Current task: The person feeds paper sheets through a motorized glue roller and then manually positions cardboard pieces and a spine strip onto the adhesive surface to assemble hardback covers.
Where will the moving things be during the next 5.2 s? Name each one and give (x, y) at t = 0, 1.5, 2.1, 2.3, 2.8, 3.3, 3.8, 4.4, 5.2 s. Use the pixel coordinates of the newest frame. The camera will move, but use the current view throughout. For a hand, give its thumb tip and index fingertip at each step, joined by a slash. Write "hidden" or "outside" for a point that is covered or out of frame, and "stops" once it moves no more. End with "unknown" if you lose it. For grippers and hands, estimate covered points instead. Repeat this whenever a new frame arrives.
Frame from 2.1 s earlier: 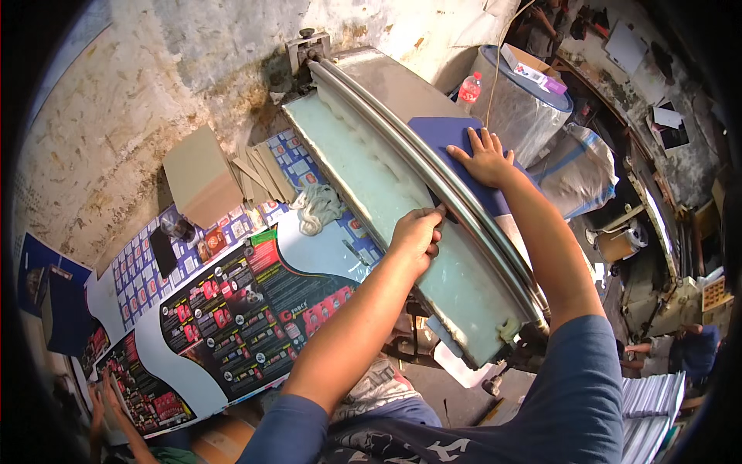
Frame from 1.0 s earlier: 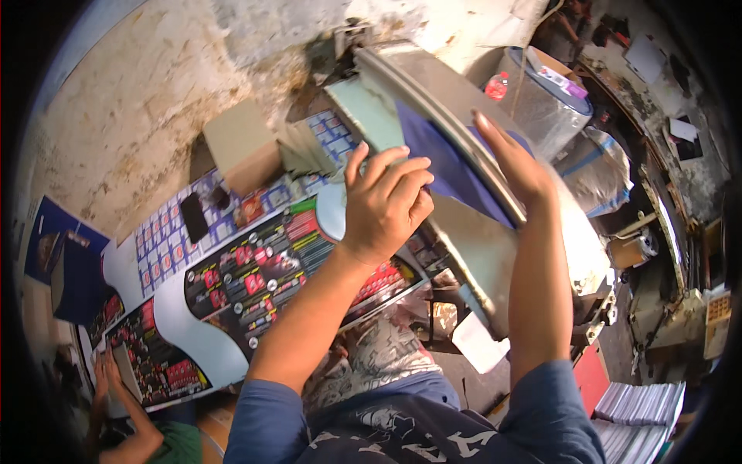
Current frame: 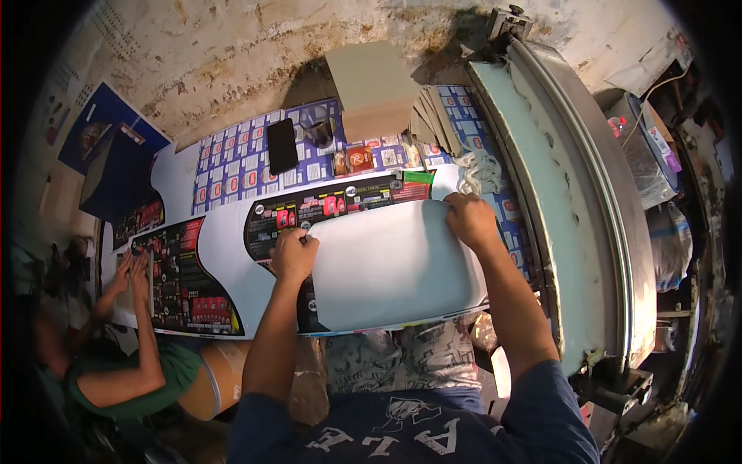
grey cardboard panel: (371, 74) (365, 263) (355, 264) stops
left hand: (312, 240)/(306, 235) (320, 257)/(306, 217) (327, 310)/(323, 265) stops
right hand: (453, 211)/(449, 201) (404, 268)/(407, 246) (394, 265)/(398, 247) (395, 265)/(399, 245) (395, 265)/(398, 247) (396, 266)/(398, 247) (395, 265)/(401, 246) (396, 264)/(402, 247) (394, 266)/(400, 252)

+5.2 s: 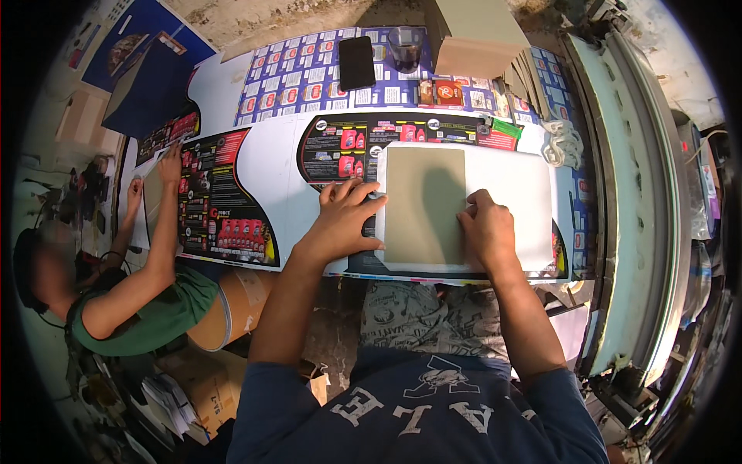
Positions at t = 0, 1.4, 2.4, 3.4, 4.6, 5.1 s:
left hand: (377, 248)/(383, 201) (442, 221)/(436, 185) (447, 220)/(440, 210) (447, 218)/(442, 204) (457, 209)/(426, 166) (472, 254)/(462, 240)
right hand: (462, 215)/(471, 202) (537, 268)/(558, 250) (550, 108)/(560, 99) (538, 117)/(546, 109) (586, 174)/(591, 167) (511, 197)/(517, 156)

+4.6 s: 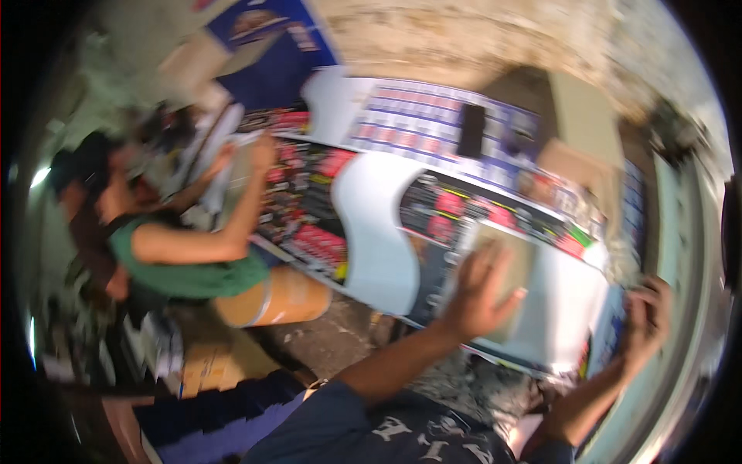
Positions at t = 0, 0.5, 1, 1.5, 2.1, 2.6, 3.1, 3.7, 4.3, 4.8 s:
narrow cardboard spine strip: hidden (539, 308) (528, 294) (522, 295) stops
grey cardboard panel: (586, 116) (586, 116) (586, 116) (586, 116) (586, 116) (586, 116) (586, 116) (586, 116) (579, 113) (638, 209)
left hand: (516, 297)/(505, 253) (514, 339)/(510, 325) (513, 335)/(525, 288) (508, 340)/(519, 295) (509, 339)/(514, 297) (508, 338)/(515, 297) (504, 330)/(517, 290) (502, 332)/(516, 292) (564, 153)/(570, 132) (625, 207)/(621, 192)
right hand: (629, 296)/(635, 291) (563, 301)/(579, 267) (546, 269)/(555, 242) (540, 268)/(545, 246) (539, 269)/(541, 252) (538, 267)/(537, 253) (518, 329)/(530, 289) (514, 334)/(528, 292) (551, 331)/(558, 334) (607, 344)/(622, 331)

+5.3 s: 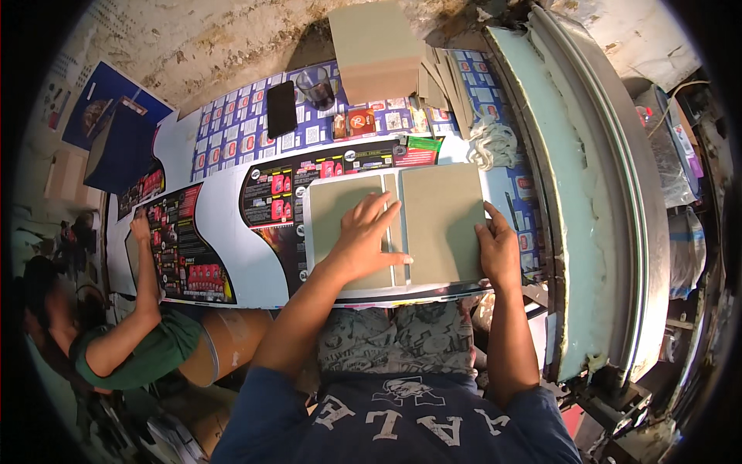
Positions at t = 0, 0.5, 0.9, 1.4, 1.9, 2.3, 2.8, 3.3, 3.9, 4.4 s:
right hand: (480, 227)/(485, 206) (479, 226)/(484, 210) (479, 225)/(483, 210) (479, 224)/(482, 210) (476, 221)/(481, 214) (420, 210)/(422, 182) stops

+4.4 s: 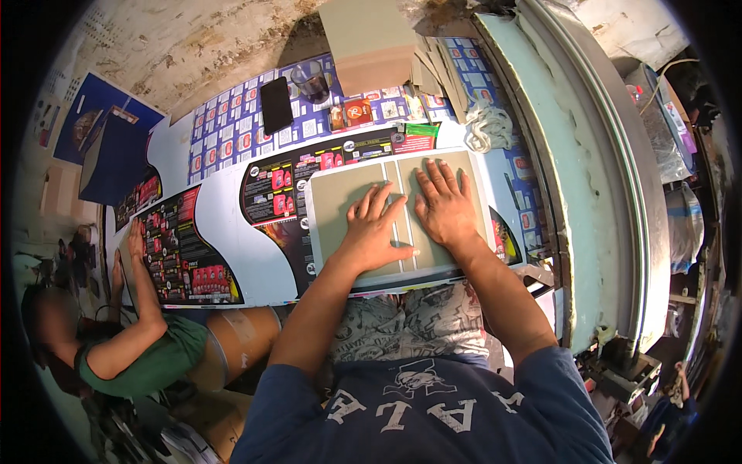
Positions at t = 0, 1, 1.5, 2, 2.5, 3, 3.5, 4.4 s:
blue and white cover sheet: (399, 217) (400, 211) (351, 237) (232, 245) (239, 264) stops
grey cardboard panel: (352, 222) (359, 218) (309, 247) (223, 231) (215, 265) stops
narrow cardboard spine strip: (400, 217) (408, 210) (343, 239) (305, 248) (268, 256) (235, 264) stops
grey cardboard panel: (443, 210) (456, 196) (391, 230) (245, 261) (279, 270) stops
blue and white cover sheet: hidden hidden hidden hidden hidden (659, 345) (653, 187) hidden
left hand: (410, 253)/(403, 198) (400, 249)/(393, 192) (347, 280)/(337, 227) (225, 282)/(217, 240) (297, 253)/(287, 204) (355, 281)/(354, 251) (376, 265)/(371, 239) (605, 200)/(596, 195)
right hand: (419, 197)/(421, 168) (427, 196)/(430, 160) (490, 318)/(493, 306) (479, 333)/(480, 334) (501, 337)/(496, 342) (681, 350)/(679, 355) (654, 171)/(658, 177) unknown

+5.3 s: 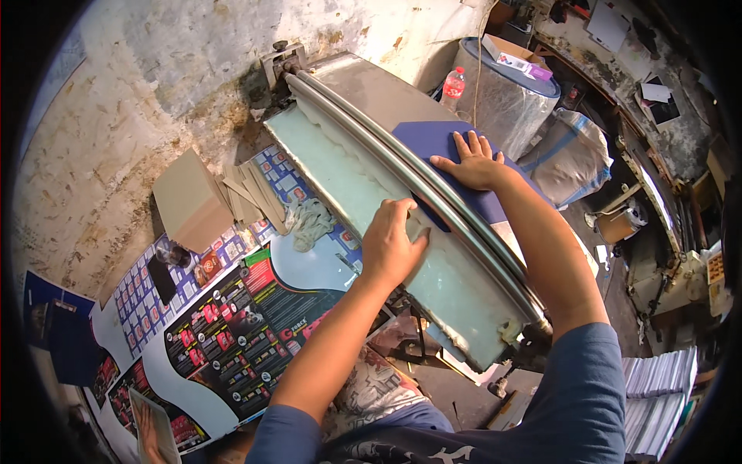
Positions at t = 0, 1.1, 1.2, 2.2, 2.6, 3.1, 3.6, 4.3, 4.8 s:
blue and white cover sheet: (461, 172) (280, 346) (283, 352) (276, 339) stops
grey cardboard panel: (181, 190) (181, 190) (181, 190) (181, 190) (183, 193) (195, 360) (237, 351) (249, 355) (247, 357)
left hand: (427, 224)/(416, 208) (177, 393)/(170, 388) (179, 394)/(175, 389) (210, 347)/(186, 334) (206, 376)/(191, 366) (210, 380)/(196, 364) (237, 376)/(234, 357) (257, 398)/(232, 363) (255, 397)/(232, 363)

